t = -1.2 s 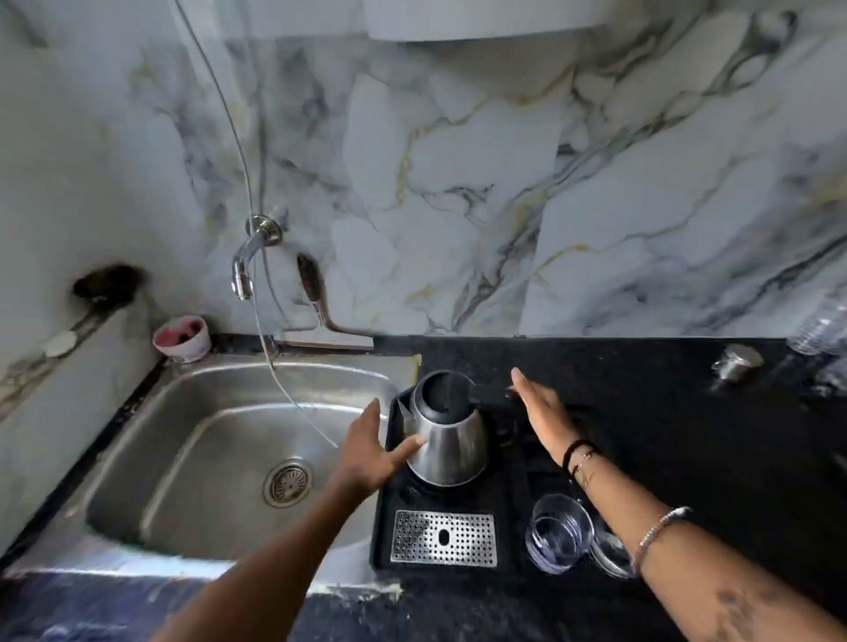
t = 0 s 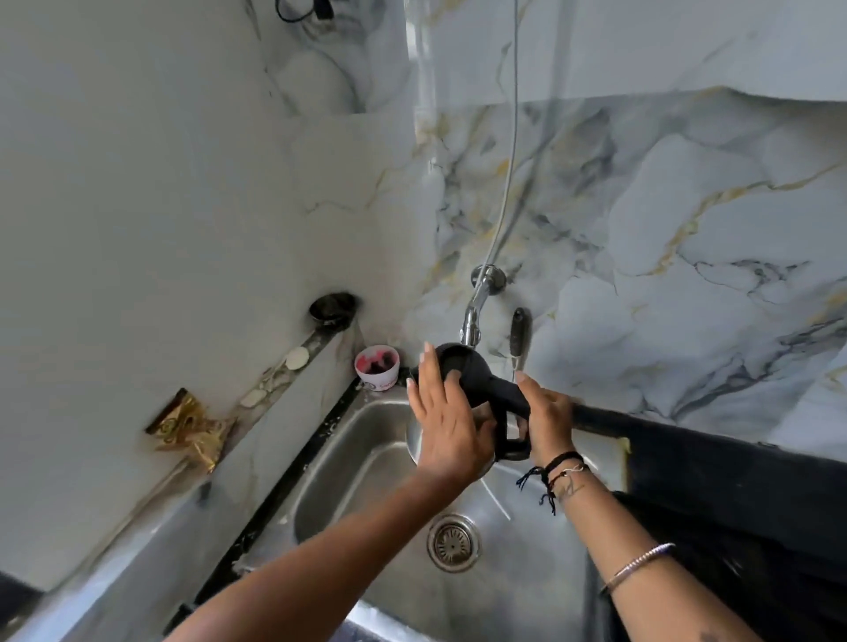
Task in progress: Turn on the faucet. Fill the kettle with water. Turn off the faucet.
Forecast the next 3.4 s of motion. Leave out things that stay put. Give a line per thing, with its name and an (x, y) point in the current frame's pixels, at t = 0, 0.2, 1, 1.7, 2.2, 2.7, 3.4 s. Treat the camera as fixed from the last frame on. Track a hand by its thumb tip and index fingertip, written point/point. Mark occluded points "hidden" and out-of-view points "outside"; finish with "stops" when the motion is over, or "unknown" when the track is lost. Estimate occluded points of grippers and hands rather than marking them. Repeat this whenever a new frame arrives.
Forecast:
steel kettle with black lid and handle: (457, 404) (433, 404) (422, 377) (421, 387) (428, 390) (430, 401) (470, 385)
chrome faucet handle: (470, 331) (470, 331) (470, 331) (415, 270) (416, 280) (404, 293) (404, 293)
left hand: (489, 419)/(460, 382) (443, 416)/(431, 360) (413, 304)/(394, 301) (440, 318)/(429, 326) (436, 317)/(431, 328) (437, 314)/(418, 296) (483, 409)/(440, 329)
right hand: (517, 375)/(529, 407) (476, 370)/(479, 395) (469, 352)/(468, 369) (469, 362)/(468, 382) (474, 361)/(474, 378) (475, 370)/(470, 383) (520, 342)/(525, 371)

